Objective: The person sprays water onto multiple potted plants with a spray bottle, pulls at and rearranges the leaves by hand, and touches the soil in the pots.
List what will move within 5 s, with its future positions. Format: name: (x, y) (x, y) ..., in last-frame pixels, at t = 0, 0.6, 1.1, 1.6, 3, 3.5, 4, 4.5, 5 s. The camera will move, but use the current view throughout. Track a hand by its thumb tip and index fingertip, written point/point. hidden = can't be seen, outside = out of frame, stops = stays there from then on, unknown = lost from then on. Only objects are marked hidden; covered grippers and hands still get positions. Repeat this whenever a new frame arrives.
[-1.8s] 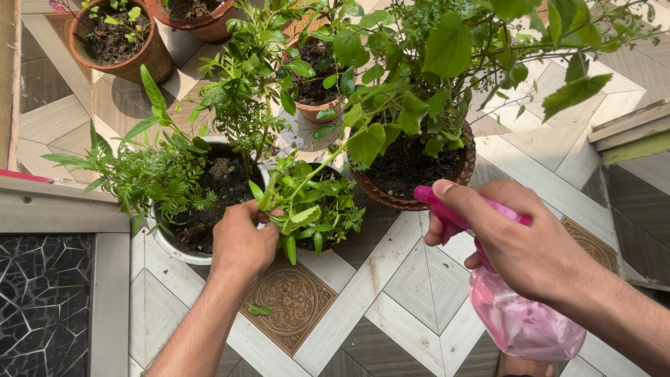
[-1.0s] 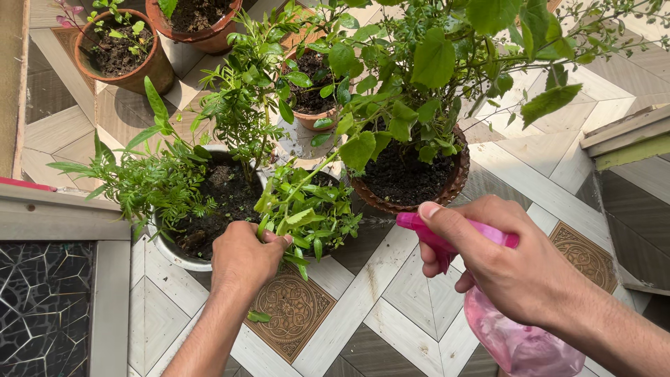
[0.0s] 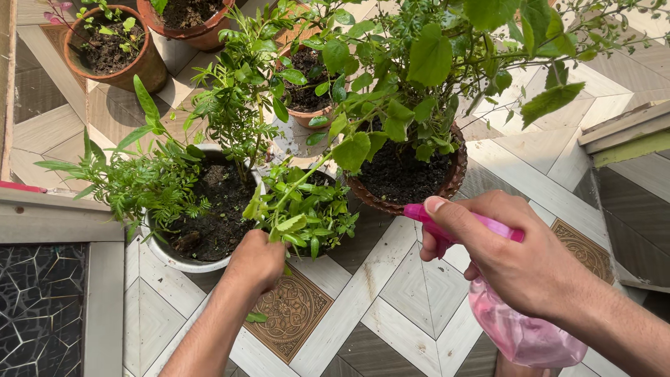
pink spray bottle: (505, 295) (485, 302) (487, 291) (515, 295) (503, 294) (497, 300) (489, 294) (487, 302) (510, 314)
left hand: (279, 243)/(271, 248) (293, 238)/(286, 245) (287, 246)/(284, 250) (276, 236)/(263, 220) (283, 207)/(281, 235) (274, 219)/(257, 198) (304, 263)/(308, 229) (300, 247)/(302, 241) (280, 234)/(272, 214)
right hand: (436, 205)/(438, 249) (420, 232)/(426, 253) (421, 206)/(416, 243) (441, 200)/(444, 235) (442, 204)/(438, 237) (423, 221)/(428, 257) (421, 218)/(429, 256) (418, 229)/(421, 260) (439, 226)/(440, 265)

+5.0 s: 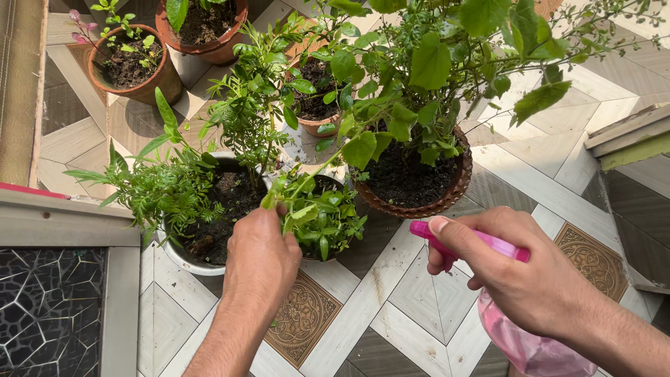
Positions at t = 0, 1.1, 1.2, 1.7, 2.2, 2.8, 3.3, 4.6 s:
pink spray bottle: (511, 312) (472, 268) (470, 258) (469, 258) (464, 258) (466, 254) (469, 268) (464, 268)
left hand: (286, 237)/(278, 217) (278, 230)/(251, 206) (270, 228)/(263, 221) (280, 225)/(269, 230) (287, 203)/(278, 229) (288, 239)/(261, 235) (290, 247)/(283, 245) (276, 232)/(268, 243)
right hand: (439, 227)/(442, 265) (435, 253)/(423, 259) (423, 266)/(398, 232) (436, 271)/(402, 228) (423, 256)/(400, 237) (419, 265)/(395, 230) (414, 229)/(418, 259) (409, 236)/(417, 271)

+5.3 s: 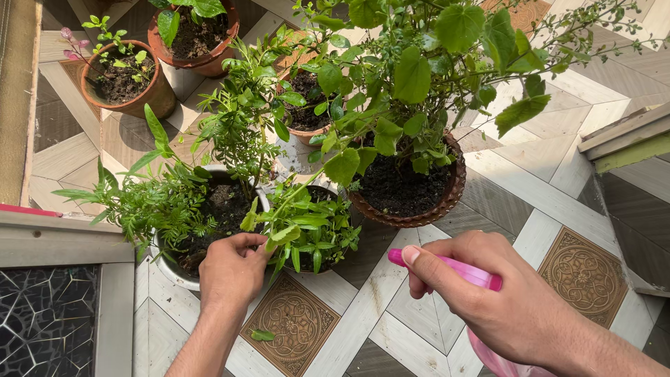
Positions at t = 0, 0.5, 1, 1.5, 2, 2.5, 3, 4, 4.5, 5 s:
pink spray bottle: (476, 298) (469, 293) (475, 295) (474, 296) (472, 296) (474, 295) (486, 292) (446, 288) (448, 290) (459, 300)
left hand: (268, 247)/(264, 244) (289, 242)/(280, 251) (360, 281)/(366, 269) (336, 250)/(317, 257) (327, 250)/(318, 249) (280, 236)/(252, 220) (281, 257)/(278, 258) (278, 260)/(280, 259) (284, 238)/(263, 218) (276, 223)/(274, 229)
right hand: (413, 259)/(422, 294) (404, 258)/(416, 293) (414, 261)/(421, 292) (416, 267)/(420, 296) (410, 263)/(420, 299) (415, 266)/(419, 291) (423, 233)/(437, 279) (395, 303)/(380, 284) (404, 305)/(373, 278) (407, 290)/(404, 293)

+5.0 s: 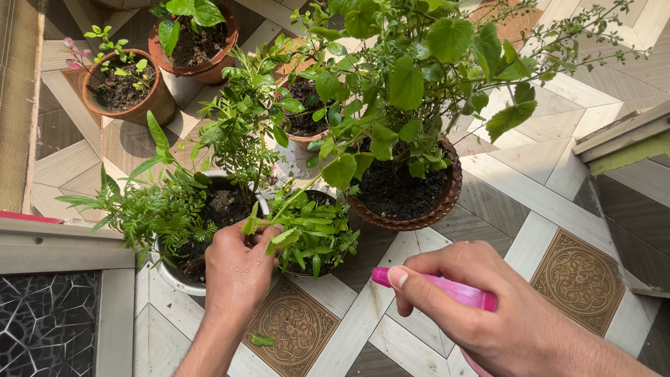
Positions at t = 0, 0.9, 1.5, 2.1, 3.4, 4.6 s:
pink spray bottle: (456, 302) (460, 289) (452, 290) (392, 313) outside outside
left hand: (276, 226)/(274, 233) (276, 216)/(272, 229) (272, 195)/(277, 204) outside/(357, 219) outside/(20, 287) (38, 279)/(135, 299)
right hand: (405, 292)/(403, 294) (412, 287)/(402, 269) (384, 228)/(388, 237) (309, 276)/(331, 201) (590, 90)/(552, 112) (499, 112)/(474, 136)

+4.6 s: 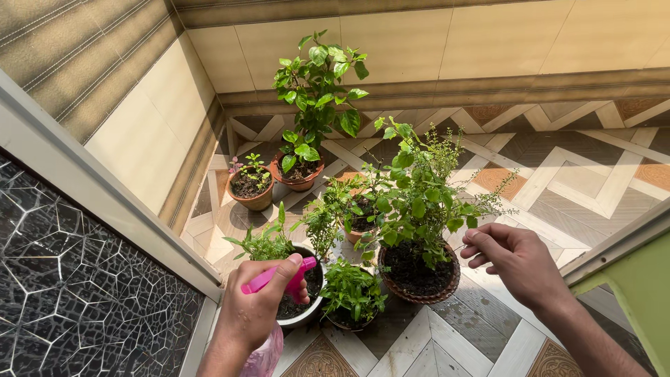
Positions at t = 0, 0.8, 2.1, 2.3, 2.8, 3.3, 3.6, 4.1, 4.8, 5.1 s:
pink spray bottle: (266, 319) (250, 320) (270, 283) (272, 289) (276, 307) (279, 313) (288, 317) stops
left hand: (296, 257)/(303, 283) (274, 244)/(282, 274) (284, 239)/(293, 271) (287, 246)/(296, 273) (311, 251)/(311, 282) (320, 257)/(318, 291) (326, 263)/(326, 294) (333, 270)/(330, 299) (334, 271)/(333, 300) (331, 272)/(329, 286)
right hand: (473, 234)/(465, 245) (519, 209)/(503, 223) (520, 205)/(477, 223) (527, 202)/(477, 227) (517, 199)/(471, 234) (519, 197)/(472, 232) (493, 211)/(467, 232) (481, 225)/(466, 232) stops

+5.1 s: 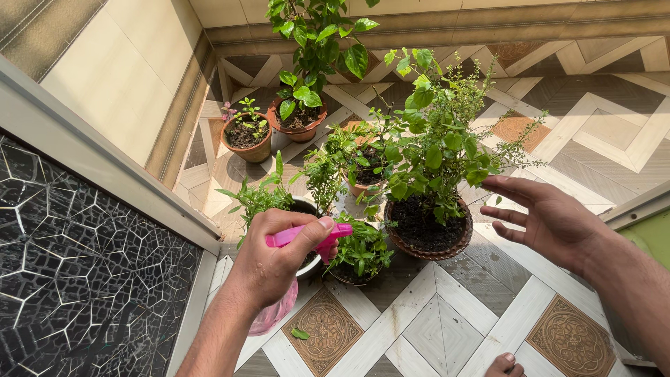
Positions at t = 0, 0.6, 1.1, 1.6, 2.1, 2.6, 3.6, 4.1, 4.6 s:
pink spray bottle: (284, 274) (283, 275) (291, 282) (288, 287) (293, 292) (294, 294) (289, 297) (290, 295) (292, 291)
left hand: (329, 224)/(328, 239) (323, 214)/(319, 247) (316, 210)/(320, 215) (316, 210)/(336, 225) (319, 214)/(345, 189) (328, 211)/(346, 210) (324, 215)/(350, 222) (328, 216)/(357, 224) (324, 208)/(350, 216)
right hand: (500, 178)/(481, 185) (504, 178)/(482, 184) (507, 176)/(484, 185) (512, 173)/(486, 182) stops

